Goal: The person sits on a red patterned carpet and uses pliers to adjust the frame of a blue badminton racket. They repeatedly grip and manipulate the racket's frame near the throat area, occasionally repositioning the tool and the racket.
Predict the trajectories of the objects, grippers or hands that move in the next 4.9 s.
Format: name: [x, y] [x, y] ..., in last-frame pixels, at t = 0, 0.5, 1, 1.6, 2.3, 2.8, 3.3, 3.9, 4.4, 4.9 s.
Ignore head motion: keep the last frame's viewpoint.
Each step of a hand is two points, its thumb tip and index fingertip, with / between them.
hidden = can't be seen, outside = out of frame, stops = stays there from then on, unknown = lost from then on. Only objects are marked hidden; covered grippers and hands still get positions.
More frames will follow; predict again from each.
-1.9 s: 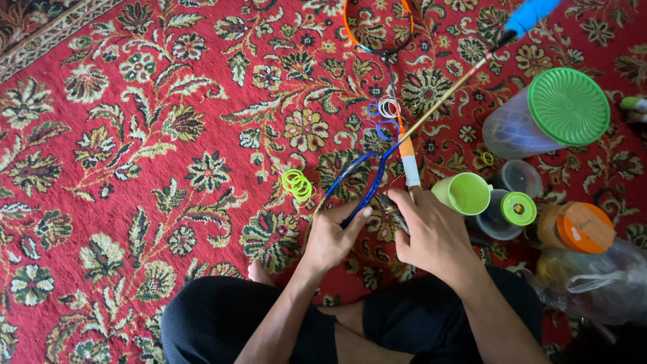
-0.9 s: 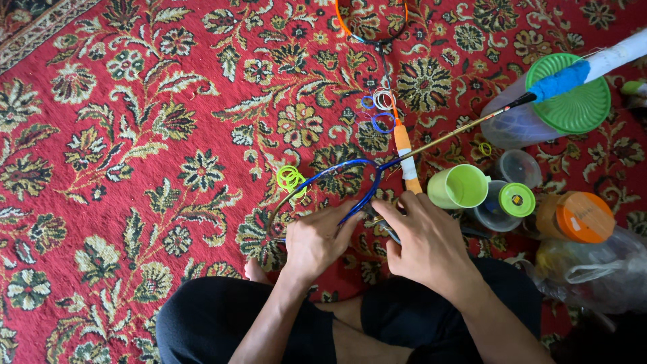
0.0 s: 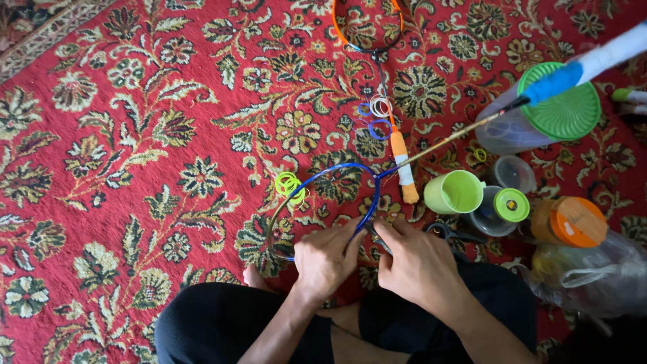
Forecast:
blue badminton racket: [378, 177] [375, 167] [375, 168] [377, 173] [377, 169] [370, 170] [367, 170] [365, 169] [364, 165] [362, 158]
dark-handled pliers: [380, 241] [384, 236] [379, 235] [377, 239] [383, 235] [377, 232] [375, 233] [377, 225] [376, 219] [385, 223]
left hand: [363, 231]/[359, 219] [362, 228]/[360, 221] [359, 226]/[353, 213] [364, 231]/[357, 216] [365, 233]/[362, 217] [358, 224]/[354, 213] [363, 227]/[360, 216] [358, 225]/[358, 214] [362, 225]/[358, 214] [356, 220]/[360, 210]
right hand: [392, 256]/[378, 221] [395, 249]/[362, 219] [389, 249]/[374, 209] [387, 251]/[375, 218] [395, 245]/[366, 220] [387, 243]/[363, 212] [384, 244]/[363, 212] [377, 237]/[353, 221] [387, 243]/[365, 228] [392, 241]/[375, 201]

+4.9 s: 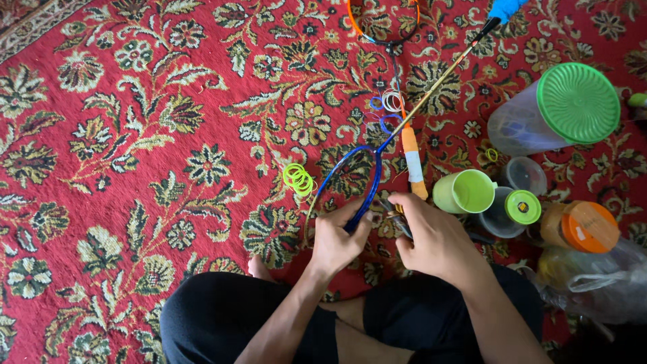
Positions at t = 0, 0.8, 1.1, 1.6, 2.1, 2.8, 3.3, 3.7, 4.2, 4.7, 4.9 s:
dark-handled pliers: [398, 219] [392, 225] [386, 221] [384, 222] [384, 223] [393, 218] [384, 220] [384, 225] stops
right hand: [405, 238]/[389, 196] [400, 237]/[379, 199] [398, 235]/[374, 202] [395, 231]/[374, 202] [396, 231]/[371, 202] [399, 227]/[377, 205] [395, 233]/[377, 201] [396, 239]/[381, 206] [396, 235]/[376, 206] [395, 237]/[381, 204] [394, 236]/[382, 207]

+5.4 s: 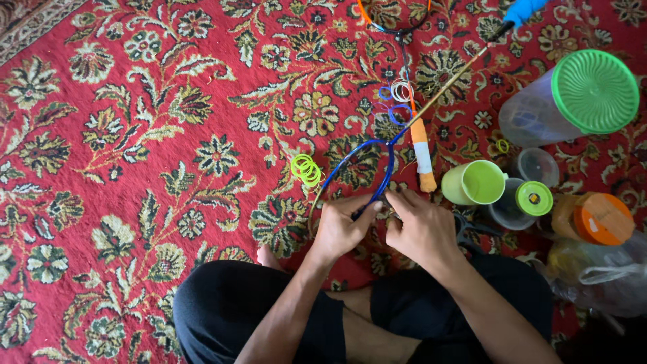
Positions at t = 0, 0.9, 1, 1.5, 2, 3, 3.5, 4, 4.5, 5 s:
blue badminton racket: [390, 145] [392, 148] [392, 148] [394, 148] [401, 148] [410, 142] [415, 142] [414, 143] [421, 144] [423, 144]
dark-handled pliers: [391, 212] [391, 215] [393, 215] [392, 211] [407, 207] [430, 161] [426, 214] [422, 238] stops
left hand: [379, 204]/[385, 201] [380, 205]/[386, 202] [380, 208]/[382, 207] [374, 213]/[375, 222] [356, 198]/[375, 214] [378, 216]/[393, 192] [382, 214]/[397, 188] [389, 223]/[397, 198] [394, 228]/[403, 203] [397, 231]/[407, 206]
right hand: [401, 220]/[376, 188] [403, 222]/[390, 198] [403, 221]/[388, 206] [397, 226]/[382, 228] [390, 217]/[383, 217] [415, 158]/[415, 168] [417, 222]/[418, 187] [422, 248]/[419, 216] [424, 253]/[421, 216] [424, 258]/[420, 217]

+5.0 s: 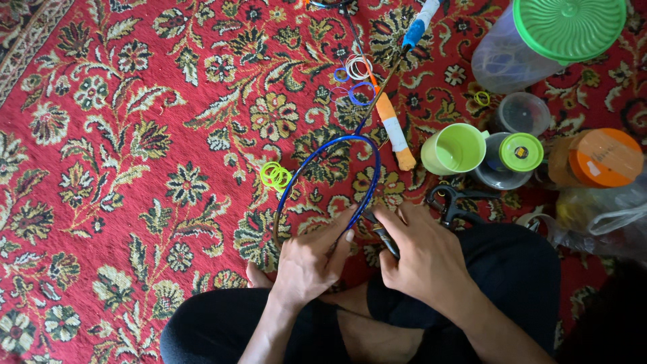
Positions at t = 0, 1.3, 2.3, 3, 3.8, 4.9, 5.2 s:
blue badminton racket: [356, 134] [363, 139] [361, 142] [357, 144] [360, 144] [326, 127] [322, 134]
dark-handled pliers: [383, 235] [391, 230] [392, 230] [384, 230] [390, 229] [379, 216] [378, 221]
left hand: [349, 235]/[355, 206] [355, 238]/[355, 206] [357, 241]/[360, 210] [352, 238]/[353, 208] [354, 238]/[356, 209] [357, 247]/[332, 196] [366, 258]/[347, 201]
right hand: [392, 254]/[377, 212] [402, 244]/[384, 211] [396, 239]/[376, 208] [389, 243]/[375, 207] [389, 238]/[368, 207] [370, 243]/[355, 211] [358, 231]/[356, 217]

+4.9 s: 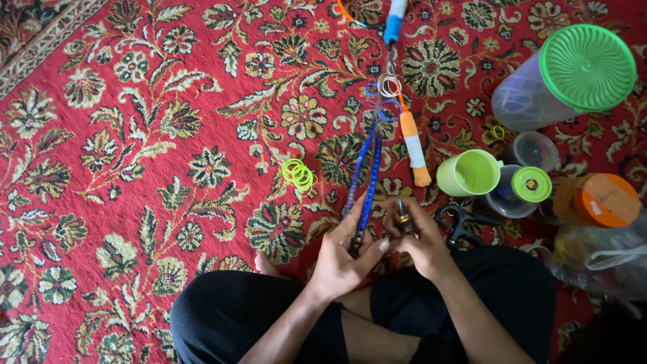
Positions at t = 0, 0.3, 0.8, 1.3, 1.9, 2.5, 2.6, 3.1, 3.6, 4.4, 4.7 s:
blue badminton racket: [374, 128] [366, 136] [374, 109] [361, 101] [359, 114] stops
dark-handled pliers: [404, 219] [403, 224] [425, 190] [406, 213] [392, 227] [392, 232] [394, 232] [397, 232] [400, 225] stops
left hand: [386, 242]/[367, 193] [392, 254]/[381, 199] [382, 224]/[390, 200] [357, 211]/[356, 187] [368, 220]/[367, 198] [372, 217]/[364, 202] [374, 218]/[366, 202] [384, 220]/[378, 207] [373, 218]/[361, 199] [371, 216]/[360, 198] [366, 215]/[362, 205]
right hand: [392, 243]/[383, 211] [383, 230]/[382, 218] [403, 191]/[404, 187] [402, 224]/[393, 179] [400, 238]/[377, 200] [399, 242]/[385, 205] [402, 242]/[386, 204] [410, 246]/[396, 213] [408, 245]/[397, 208] [401, 242]/[394, 198] [404, 242]/[392, 205]

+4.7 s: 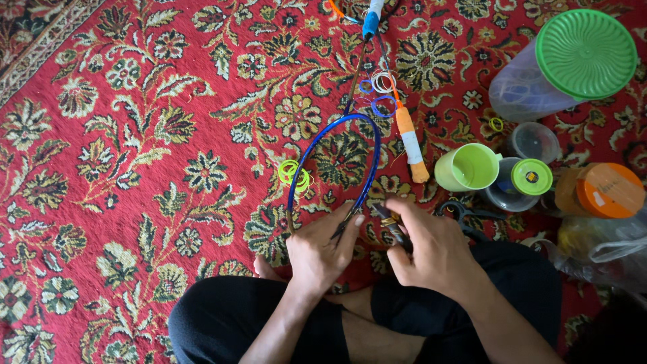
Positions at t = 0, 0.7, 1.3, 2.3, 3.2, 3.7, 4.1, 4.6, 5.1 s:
blue badminton racket: [347, 115] [342, 116] [343, 118] [351, 121] [349, 125] [353, 126] [350, 127] [356, 125] [355, 109]
dark-handled pliers: [394, 226] [393, 229] [387, 234] [393, 237] [386, 235] [391, 235] [390, 234] [396, 223] [402, 214]
left hand: [358, 218]/[354, 207] [350, 218]/[349, 206] [363, 223]/[352, 206] [372, 225]/[365, 227] [367, 230]/[367, 224] [372, 229]/[371, 223] [372, 228]/[369, 225] [372, 232]/[368, 246] [349, 238]/[371, 225]
right hand: [399, 243]/[386, 206] [405, 245]/[379, 202] [403, 250]/[378, 206] [404, 252]/[389, 218] [400, 247]/[378, 218] [401, 241]/[373, 210] [402, 243]/[373, 213] [403, 254]/[381, 232] [405, 224]/[377, 196]

